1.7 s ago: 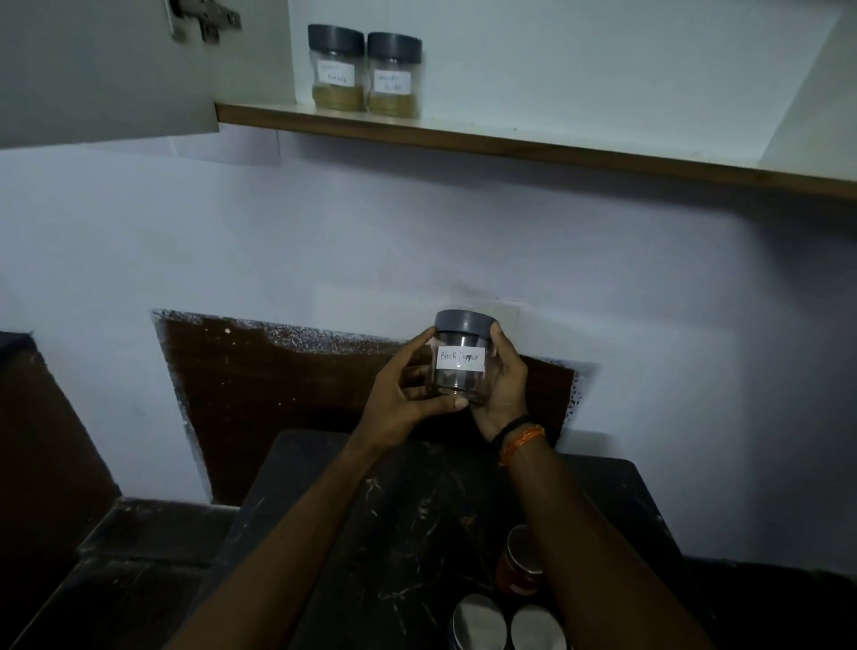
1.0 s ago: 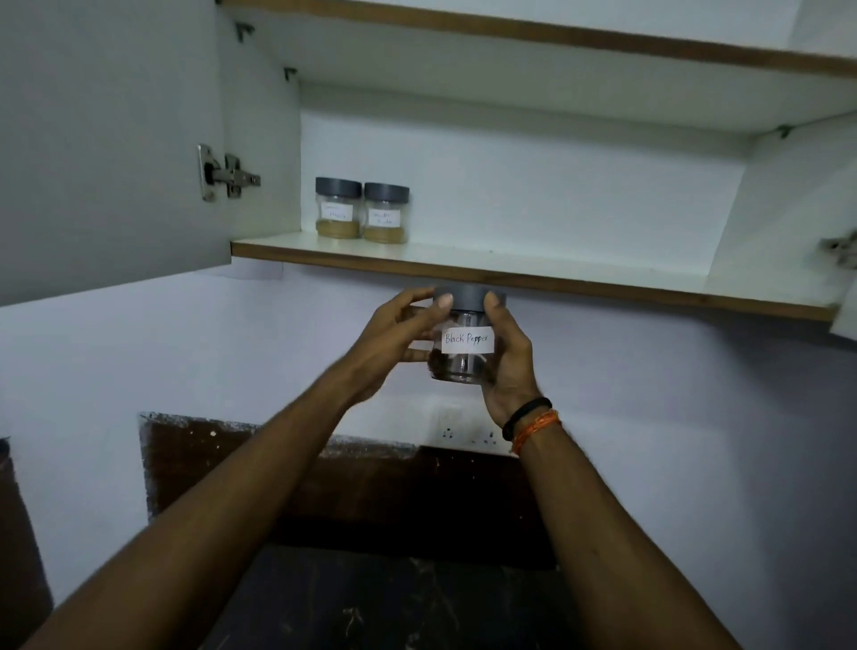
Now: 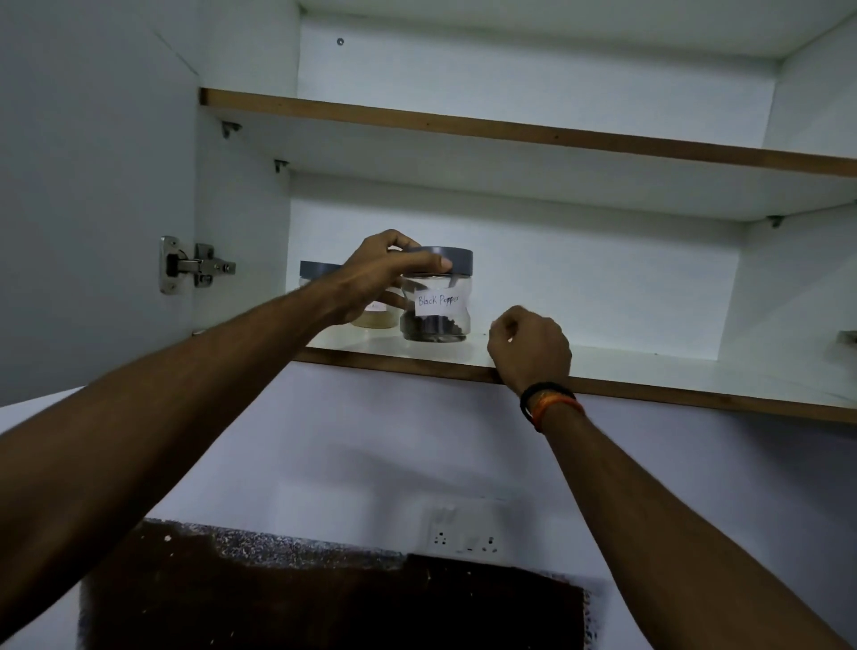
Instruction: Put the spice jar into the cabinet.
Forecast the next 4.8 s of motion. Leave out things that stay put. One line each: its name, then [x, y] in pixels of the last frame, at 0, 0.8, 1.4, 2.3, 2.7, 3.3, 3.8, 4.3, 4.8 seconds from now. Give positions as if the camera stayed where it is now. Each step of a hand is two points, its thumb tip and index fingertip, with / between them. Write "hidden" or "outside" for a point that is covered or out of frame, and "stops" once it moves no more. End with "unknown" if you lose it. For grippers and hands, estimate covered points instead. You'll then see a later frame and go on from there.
grey-lidded black pepper jar: [438, 295] [422, 307] stops
left hand: [447, 263]/[427, 255] [426, 287]/[433, 275] [424, 290]/[430, 285] [428, 320]/[431, 293] [470, 374]/[469, 333] outside outside outside outside
right hand: [503, 321]/[501, 330] [503, 331]/[505, 355] [504, 328]/[504, 352] [499, 338]/[505, 364] [491, 399]/[495, 364] outside outside outside outside

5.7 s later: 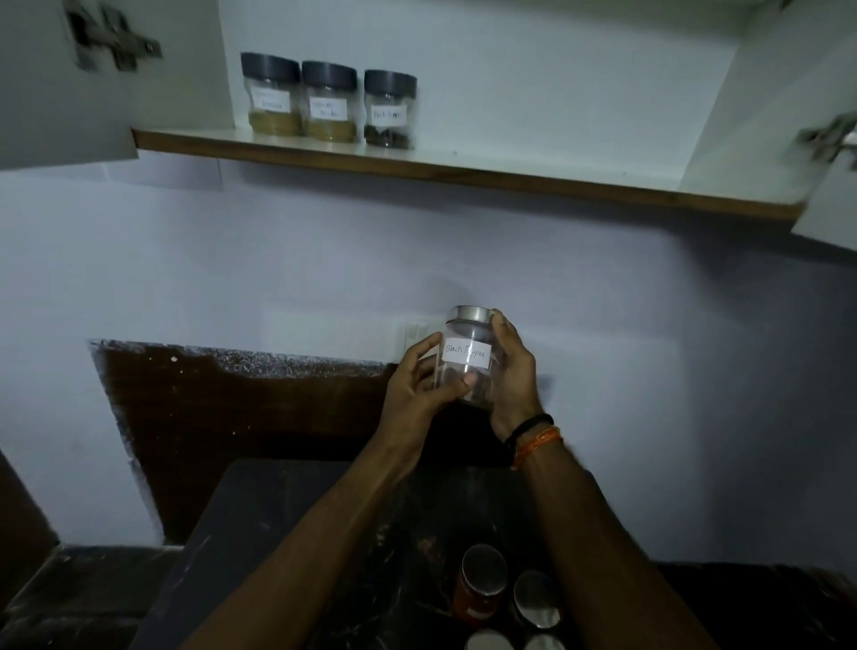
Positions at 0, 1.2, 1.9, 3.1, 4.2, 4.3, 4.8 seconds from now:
steel-lidded black pepper jar: [466, 355] [497, 97] [489, 83] [456, 115] [440, 118] stops
left hand: [470, 381]/[444, 336] [488, 96]/[477, 77] [501, 35]/[497, 54] [464, 88]/[461, 68] [440, 93]/[439, 85] stops
right hand: [494, 321]/[475, 318] [542, 40]/[528, 35] [557, 43]/[521, 46] [520, 133]/[517, 171] stops

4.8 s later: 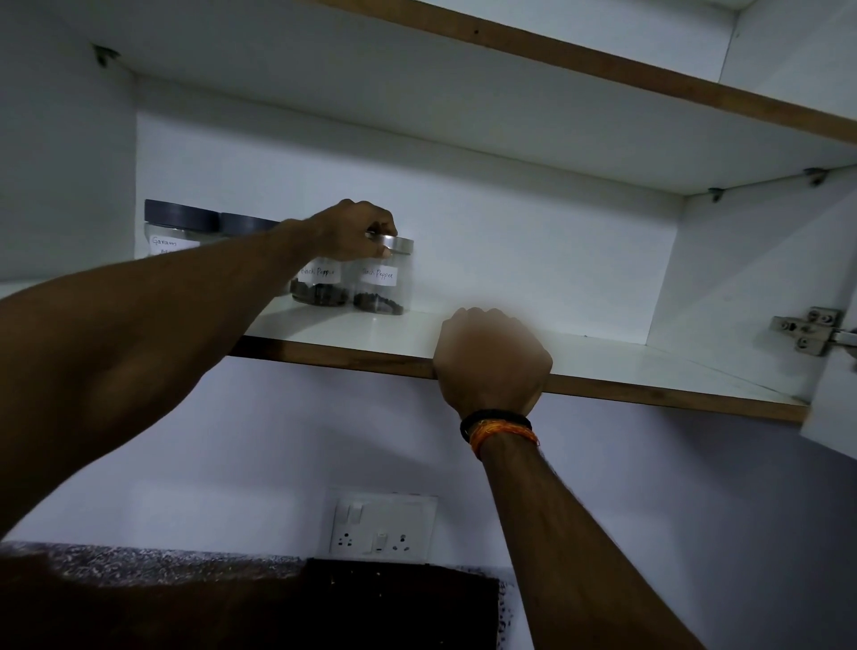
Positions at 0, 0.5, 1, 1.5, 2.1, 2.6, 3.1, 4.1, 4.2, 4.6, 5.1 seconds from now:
left hand: [385, 251]/[388, 241] [401, 298]/[401, 246] [410, 416]/[427, 353] outside outside outside outside outside outside outside outside
right hand: [468, 312]/[469, 350] [462, 325]/[469, 359] [447, 406]/[462, 358] outside/[467, 646] outside outside outside outside outside outside outside

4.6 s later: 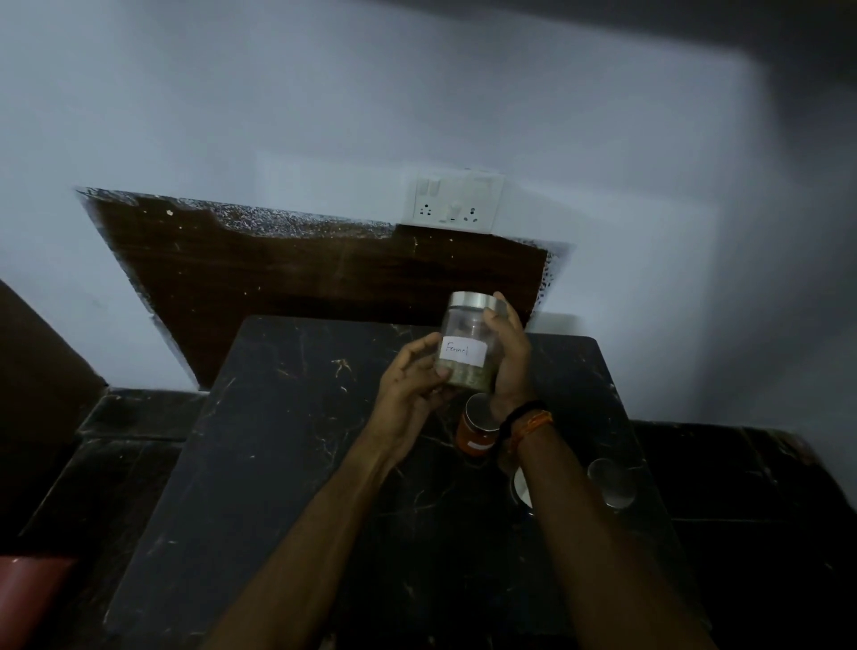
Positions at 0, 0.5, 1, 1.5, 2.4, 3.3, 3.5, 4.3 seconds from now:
steel-lidded fennel jar: [469, 340] [491, 264] [528, 122] outside outside outside outside outside
left hand: [447, 366]/[440, 338] [474, 306]/[458, 260] [510, 172]/[489, 102] outside outside outside outside outside
right hand: [483, 316]/[495, 298] [507, 235]/[496, 230] [553, 81]/[535, 85] outside outside outside outside outside

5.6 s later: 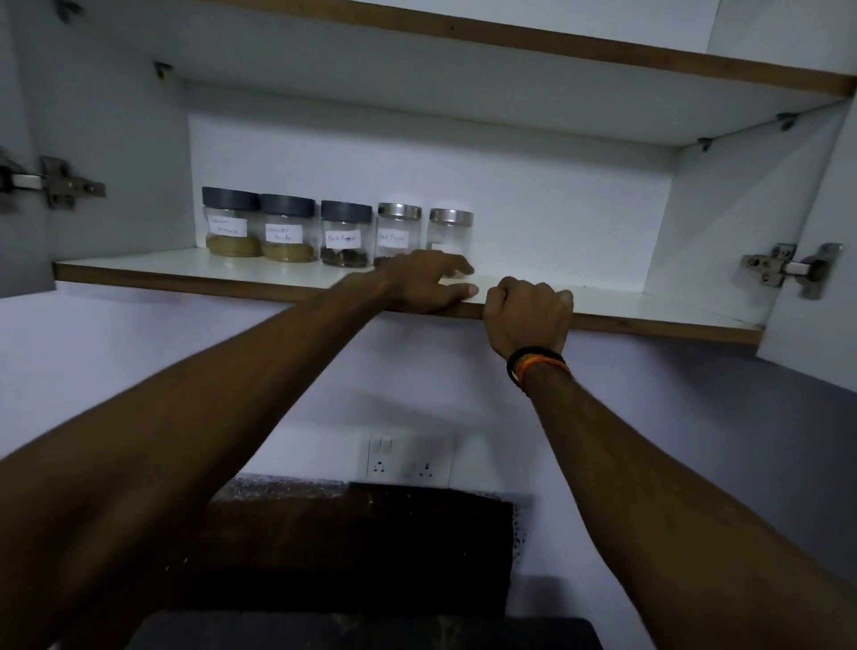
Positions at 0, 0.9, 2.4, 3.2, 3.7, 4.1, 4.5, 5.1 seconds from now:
steel-lidded cloves jar: hidden outside outside outside [459, 586] [479, 476] [490, 406] [517, 345]
left hand: [476, 288]/[470, 265] outside outside outside/[426, 624] [446, 602]/[441, 545] [464, 492]/[455, 445] [466, 355]/[469, 358] [523, 280]/[525, 296]
right hand: [505, 287]/[505, 311] outside outside [461, 593]/[485, 552] [477, 520]/[478, 486] [494, 419]/[490, 387] [508, 351]/[501, 320] [527, 292]/[538, 256]

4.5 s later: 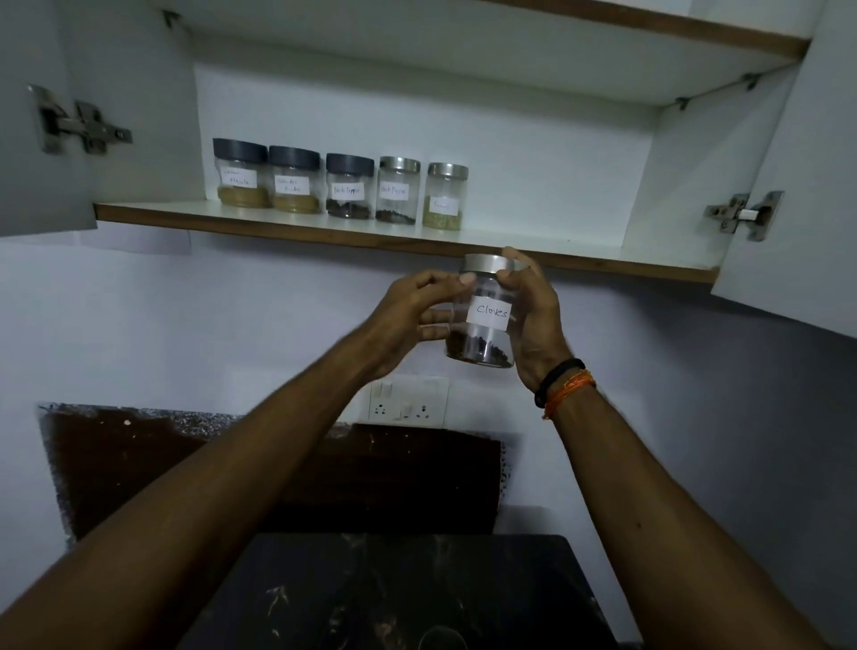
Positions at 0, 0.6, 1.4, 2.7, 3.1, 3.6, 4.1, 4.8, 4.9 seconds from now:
steel-lidded cloves jar: [486, 311] [506, 263] [502, 193] [498, 203] [491, 204] [490, 205] [490, 204] [507, 188] [507, 188]
left hand: [466, 279]/[467, 287] [514, 213]/[515, 231] [515, 156]/[501, 155] [511, 182]/[510, 168] [500, 186]/[495, 175] [501, 186]/[497, 172] [501, 187]/[497, 174] [520, 224]/[514, 207] [523, 230]/[515, 216]
right hand: [500, 277]/[494, 255] [517, 225]/[527, 199] [547, 218]/[543, 231] [549, 233]/[545, 255] [549, 233]/[545, 254] [549, 233]/[545, 254] [548, 233]/[545, 254] [541, 238]/[547, 264] [544, 236]/[546, 265]

